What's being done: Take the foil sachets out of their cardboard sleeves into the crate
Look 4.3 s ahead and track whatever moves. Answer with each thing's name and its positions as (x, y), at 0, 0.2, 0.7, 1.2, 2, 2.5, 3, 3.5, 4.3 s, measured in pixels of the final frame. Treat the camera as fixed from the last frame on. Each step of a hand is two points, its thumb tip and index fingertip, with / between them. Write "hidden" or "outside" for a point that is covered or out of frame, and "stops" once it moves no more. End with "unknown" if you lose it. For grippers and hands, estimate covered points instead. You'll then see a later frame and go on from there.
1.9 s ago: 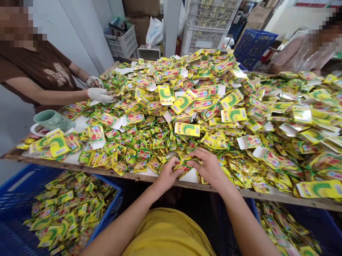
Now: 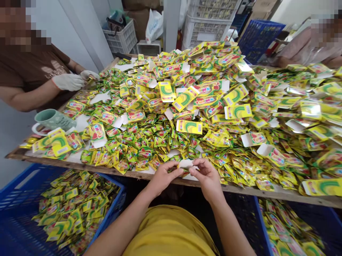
yellow cardboard sleeve: (185, 168) (181, 168) (178, 167) (178, 169) (127, 165) hidden hidden hidden hidden
yellow cardboard sleeve: (189, 127) (189, 127) (189, 127) (189, 127) (189, 127) (189, 127) (191, 127) (183, 159) (188, 170)
bunch of foil sachets: hidden hidden hidden hidden (204, 167) (187, 165) (185, 167) (193, 163) (191, 162)
left hand: (183, 168)/(185, 164) (179, 166)/(185, 163) (180, 161)/(182, 155) (179, 162)/(180, 161) (122, 160)/(121, 154) (108, 162)/(107, 158) (189, 131)/(192, 118) (183, 158)/(186, 155) (192, 171)/(192, 163)
right hand: (189, 168)/(193, 164) (189, 168)/(191, 165) (182, 160)/(179, 157) (181, 163)/(179, 161) (205, 167)/(205, 159) (186, 166)/(184, 164) (184, 167)/(185, 161) (192, 164)/(192, 154) (197, 165)/(190, 166)

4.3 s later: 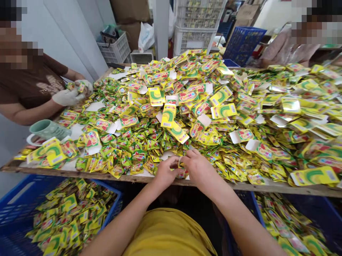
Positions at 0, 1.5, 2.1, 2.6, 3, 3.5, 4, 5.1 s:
yellow cardboard sleeve: (181, 169) (181, 169) (186, 171) (183, 169) (183, 170) (149, 164) hidden hidden
bunch of foil sachets: hidden hidden hidden hidden hidden (228, 164) (187, 158) (181, 162)
left hand: (185, 171)/(185, 163) (185, 172)/(185, 171) (187, 173)/(187, 168) (182, 162)/(183, 156) (182, 169)/(185, 165) (147, 162)/(149, 154) (76, 188)/(75, 187) (183, 166)/(181, 158)
right hand: (189, 165)/(183, 166) (183, 172)/(182, 169) (188, 170)/(187, 166) (186, 162)/(185, 160) (189, 168)/(183, 165) (223, 161)/(222, 159) (188, 155)/(186, 152) (183, 164)/(187, 162)

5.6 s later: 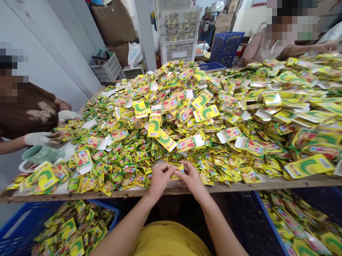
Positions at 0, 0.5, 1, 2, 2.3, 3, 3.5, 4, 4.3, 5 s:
yellow cardboard sleeve: (188, 144) (196, 155) (177, 173) (167, 177) (168, 178) (170, 179) hidden hidden hidden hidden
bunch of foil sachets: (177, 170) (230, 161) (178, 165) hidden hidden hidden hidden hidden hidden hidden
bunch of foil sachets: hidden hidden hidden hidden hidden hidden (184, 161) (168, 170) (164, 178) (157, 186)
left hand: (175, 166)/(176, 171) (195, 161)/(198, 149) (180, 175)/(176, 167) (164, 170)/(165, 167) (166, 169)/(168, 167) (167, 179)/(171, 173) unknown
right hand: (176, 170)/(177, 165) (222, 159)/(225, 157) (180, 170)/(175, 166) (167, 169)/(165, 167) (168, 169)/(167, 167) (175, 175)/(170, 173) (178, 165)/(182, 159) (164, 174)/(169, 167) (162, 184)/(166, 177) (159, 188)/(161, 184)

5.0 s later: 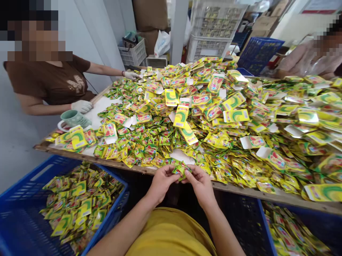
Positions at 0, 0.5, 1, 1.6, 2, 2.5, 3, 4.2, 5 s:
yellow cardboard sleeve: (188, 134) (188, 134) (188, 134) (188, 134) (188, 134) (188, 124) (185, 164) (182, 165) (182, 165)
yellow cardboard sleeve: (181, 116) (181, 116) (181, 116) (181, 116) (181, 116) (179, 112) (169, 120) stops
bunch of foil sachets: (180, 169) (167, 184) (165, 161) (171, 165) (186, 173) (201, 173) (195, 158) hidden hidden
left hand: (183, 176)/(181, 172) (163, 177)/(164, 173) (158, 159)/(158, 156) (168, 164)/(172, 161) (183, 173)/(186, 171) (188, 129)/(194, 125) (187, 164)/(188, 160) (179, 161)/(186, 157) (182, 164)/(184, 161)
right hand: (184, 171)/(183, 169) (165, 181)/(169, 177) (165, 158)/(171, 155) (170, 163)/(178, 163) (185, 173)/(185, 170) (200, 176)/(197, 172) (197, 159)/(192, 155) (187, 162)/(185, 160) (188, 163)/(184, 159)

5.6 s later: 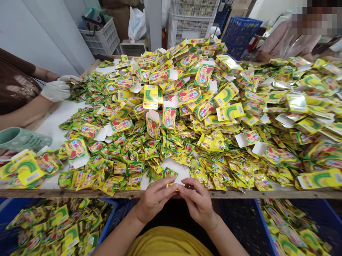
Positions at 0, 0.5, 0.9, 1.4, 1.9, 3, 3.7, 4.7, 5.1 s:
yellow cardboard sleeve: (153, 125) (153, 125) (153, 125) (153, 125) (152, 124) (188, 169) (186, 175) (184, 179) (189, 184)
bunch of foil sachets: hidden (196, 149) (198, 175) (189, 175) (185, 175) (195, 165) hidden hidden hidden
right hand: (186, 190)/(179, 185) (191, 149)/(193, 146) (197, 174)/(200, 170) (191, 172)/(187, 168) (191, 172)/(186, 171) (197, 169)/(194, 164) (191, 174)/(188, 177) (190, 172)/(187, 169) (197, 175)/(189, 175)

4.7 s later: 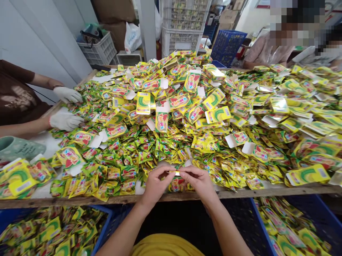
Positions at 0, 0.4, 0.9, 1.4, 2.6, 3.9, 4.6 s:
yellow cardboard sleeve: (177, 181) (182, 185) (114, 211) hidden hidden hidden hidden
yellow cardboard sleeve: (162, 121) (162, 121) (162, 121) (162, 121) (177, 181) (178, 183) (185, 181)
bunch of foil sachets: hidden hidden (188, 154) (179, 172) (178, 174) (177, 174) (183, 173)
left hand: (175, 174)/(177, 171) (177, 187)/(184, 183) (110, 210)/(114, 197) (81, 167)/(72, 158) (181, 181)/(180, 179) (182, 179)/(182, 180) (181, 178)/(184, 179)
right hand: (181, 173)/(179, 171) (189, 176)/(182, 176) (188, 157)/(189, 154) (178, 172)/(182, 169) (186, 174)/(180, 177) (183, 173)/(176, 172) (185, 173)/(177, 170)

